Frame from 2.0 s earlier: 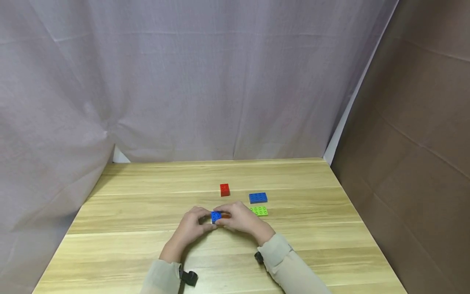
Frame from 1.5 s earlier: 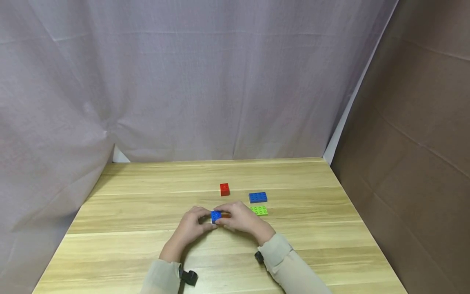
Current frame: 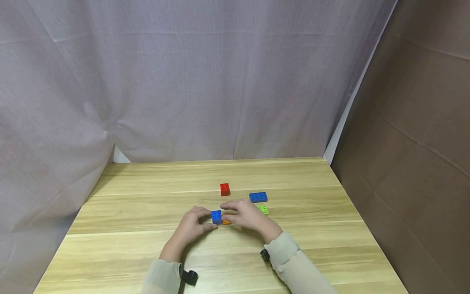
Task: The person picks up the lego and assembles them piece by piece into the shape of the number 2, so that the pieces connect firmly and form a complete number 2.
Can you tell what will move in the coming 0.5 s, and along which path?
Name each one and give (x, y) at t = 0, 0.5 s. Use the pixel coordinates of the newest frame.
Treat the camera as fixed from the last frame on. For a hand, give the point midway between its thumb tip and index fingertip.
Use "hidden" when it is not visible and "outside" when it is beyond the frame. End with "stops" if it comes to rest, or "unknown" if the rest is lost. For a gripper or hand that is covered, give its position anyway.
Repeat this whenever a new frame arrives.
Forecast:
right hand: (229, 211) (238, 207)

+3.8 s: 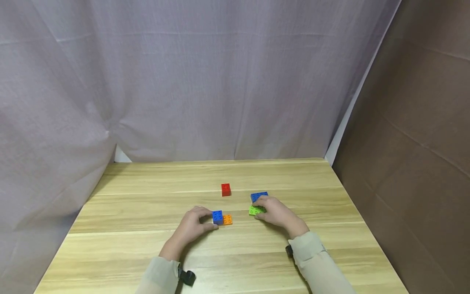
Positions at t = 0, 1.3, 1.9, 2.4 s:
lime green flat lego plate: (256, 210) (255, 208) (252, 205) (248, 204)
right hand: (261, 210) (258, 207) (255, 206) (251, 204)

